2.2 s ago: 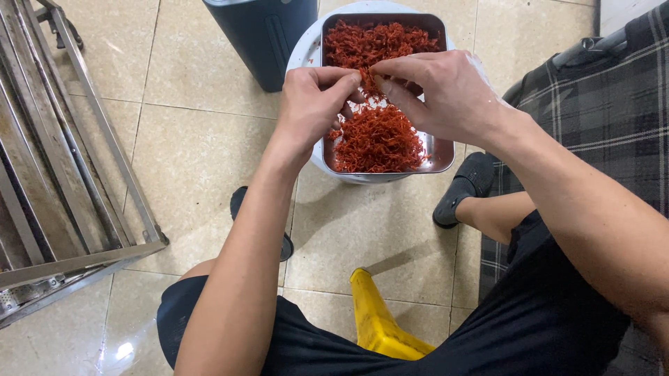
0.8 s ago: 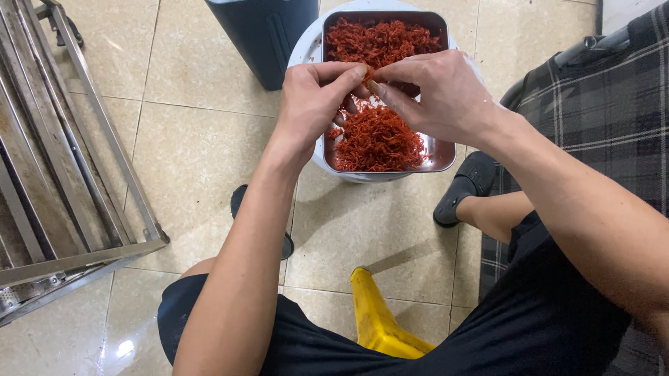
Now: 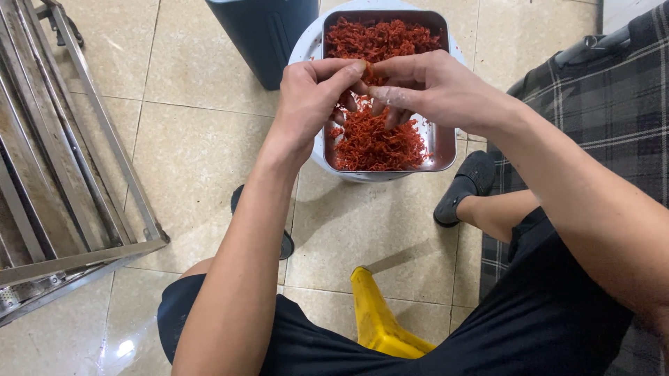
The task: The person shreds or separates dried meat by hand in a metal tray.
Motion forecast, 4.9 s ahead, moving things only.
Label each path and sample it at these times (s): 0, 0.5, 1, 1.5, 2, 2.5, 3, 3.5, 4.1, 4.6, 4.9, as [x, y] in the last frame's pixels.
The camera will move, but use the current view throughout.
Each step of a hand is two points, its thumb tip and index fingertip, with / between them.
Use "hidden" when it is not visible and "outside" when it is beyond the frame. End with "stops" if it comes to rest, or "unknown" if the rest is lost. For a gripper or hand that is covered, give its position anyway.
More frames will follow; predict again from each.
left hand: [357, 67]/[366, 68] [355, 63]/[365, 64] [355, 61]/[364, 71] [372, 76]/[372, 66] [370, 76]/[372, 64] [351, 71]/[353, 62] [354, 71]/[366, 71] [357, 73]/[367, 71] [367, 86]/[376, 86] stops
right hand: [381, 94]/[367, 71] [380, 85]/[370, 81] [381, 84]/[370, 79] [385, 80]/[374, 75] [385, 76]/[374, 74] [405, 43]/[393, 40] [390, 63]/[381, 56] [382, 79]/[375, 67] [386, 82]/[378, 68] [385, 84]/[378, 71] [384, 85]/[377, 74]

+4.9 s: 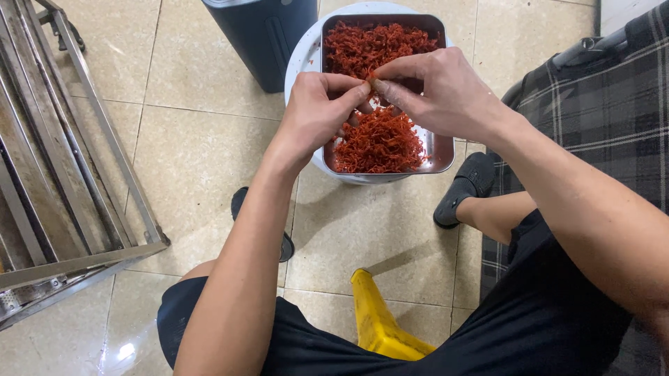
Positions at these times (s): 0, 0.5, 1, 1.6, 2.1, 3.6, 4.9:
clump of red dried meat: [371, 81] [371, 82] [370, 77] [369, 88] [348, 103] [361, 106] [387, 91]
left hand: [365, 86]/[371, 90] [367, 92]/[372, 90] [355, 78]/[360, 84] [351, 86]/[358, 104] [367, 107]/[361, 98] [360, 48]/[381, 71] [378, 86]/[389, 95]
right hand: [382, 87]/[376, 76] [385, 89]/[375, 76] [389, 74]/[382, 61] [399, 92]/[387, 78] [402, 106]/[398, 88] [392, 103]/[381, 84] [411, 93]/[407, 79]

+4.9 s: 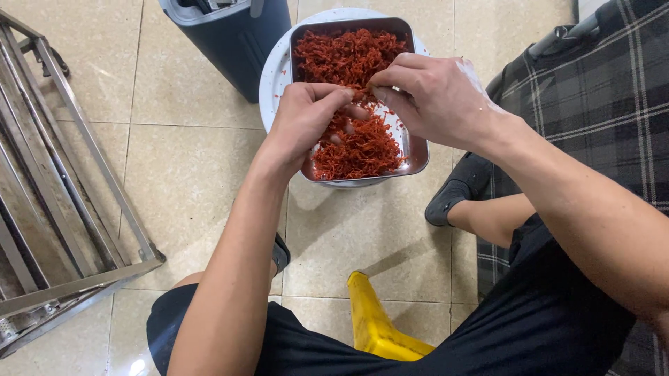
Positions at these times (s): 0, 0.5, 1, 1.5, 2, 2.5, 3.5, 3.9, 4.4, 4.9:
clump of red dried meat: [359, 95] [362, 92] [359, 92] [355, 91] [313, 100] [355, 89] [361, 88] [360, 89] [359, 89] [354, 85]
left hand: [348, 91]/[362, 99] [348, 86]/[363, 95] [347, 87]/[361, 99] [341, 86]/[355, 94] [313, 70]/[331, 74] [338, 89]/[351, 75] [343, 85]/[356, 85] [355, 91]/[360, 88] [352, 88]/[361, 90] [348, 87]/[354, 87]
right hand: [382, 96]/[377, 82] [381, 93]/[377, 73] [379, 94]/[376, 82] [375, 92]/[374, 81] [377, 93]/[373, 83] [374, 95]/[372, 84] [374, 91]/[372, 76] [372, 94]/[368, 79] [373, 96]/[368, 79] [370, 84]/[369, 71]

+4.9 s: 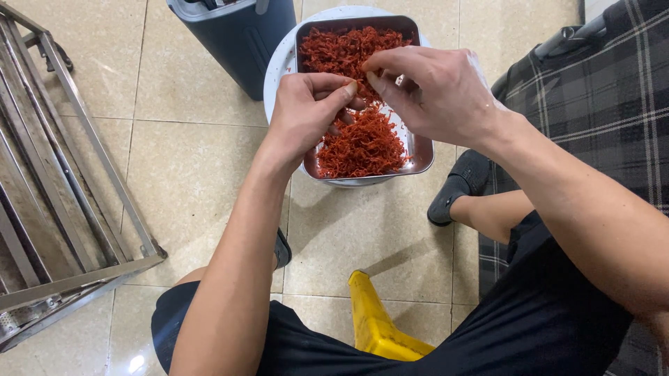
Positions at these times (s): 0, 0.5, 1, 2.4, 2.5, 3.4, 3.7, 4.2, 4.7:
clump of red dried meat: [360, 84] [363, 90] [361, 87] [366, 95] [367, 92] [364, 90] [364, 90] [361, 89] [348, 105]
left hand: [354, 85]/[360, 85] [358, 89]/[364, 88] [348, 93]/[350, 88] [360, 94]/[364, 91] [359, 95]/[363, 93] [356, 92]/[362, 90] [358, 92]/[362, 90] [351, 96]/[355, 95] [342, 102]/[347, 100]
right hand: [376, 82]/[375, 69] [376, 97]/[373, 84] [383, 88]/[380, 79] [378, 92]/[376, 82] [384, 86]/[381, 76] [377, 91]/[376, 82] [376, 93]/[374, 84] [387, 66]/[392, 61] [401, 56]/[403, 50]

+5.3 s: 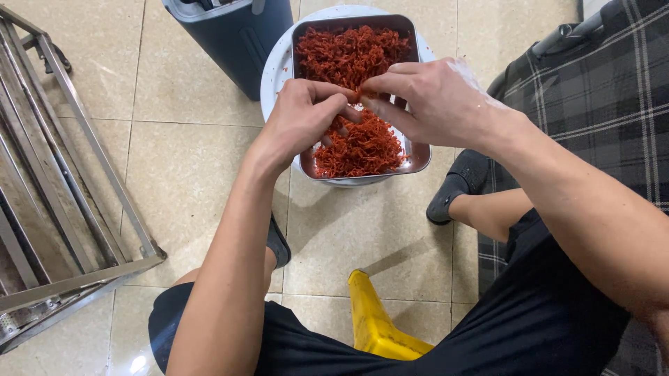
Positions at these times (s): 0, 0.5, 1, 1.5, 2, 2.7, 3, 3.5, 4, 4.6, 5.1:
clump of red dried meat: [354, 98] [346, 106] [330, 111] [317, 103] [320, 102] [323, 102] [332, 92] [327, 98] [330, 80] [340, 87] [338, 90]
left hand: [341, 100]/[354, 95] [330, 82]/[360, 99] [321, 70]/[355, 92] [310, 60]/[340, 74] [317, 60]/[341, 75] [318, 54]/[341, 76] [320, 50]/[346, 78] [312, 46]/[334, 51] [320, 58]/[340, 80] [333, 84]/[342, 85] [330, 91]/[340, 88]
right hand: [374, 104]/[369, 88] [373, 105]/[373, 93] [376, 109]/[374, 97] [380, 127]/[364, 117] [367, 142]/[358, 130] [355, 118]/[342, 99] [353, 84]/[348, 69] [347, 94]/[341, 80] [353, 78]/[347, 67] stops

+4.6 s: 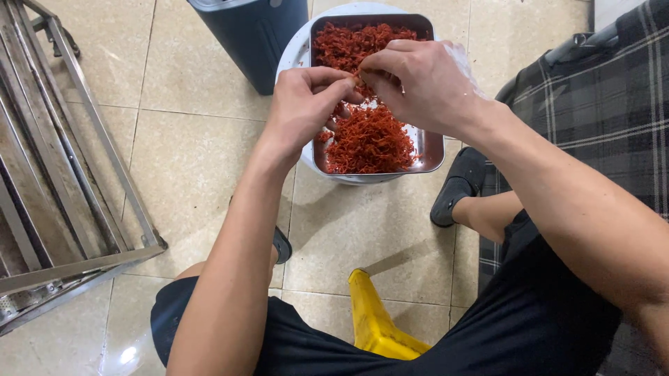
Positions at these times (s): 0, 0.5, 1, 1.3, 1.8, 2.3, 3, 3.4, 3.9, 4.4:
left hand: [349, 80]/[357, 81] [345, 87]/[355, 84] [340, 80]/[352, 87] [335, 77]/[349, 79] [334, 77]/[346, 77] [341, 81]/[353, 88] [348, 88]/[360, 88] [348, 77]/[358, 79] stops
right hand: [370, 77]/[366, 67] [368, 75]/[367, 64] [378, 74]/[371, 62] [374, 71]/[365, 52] [376, 85]/[362, 75] [373, 94]/[356, 76] [369, 83]/[358, 67] [367, 83]/[358, 65] [366, 80]/[359, 65] [373, 84]/[366, 68]

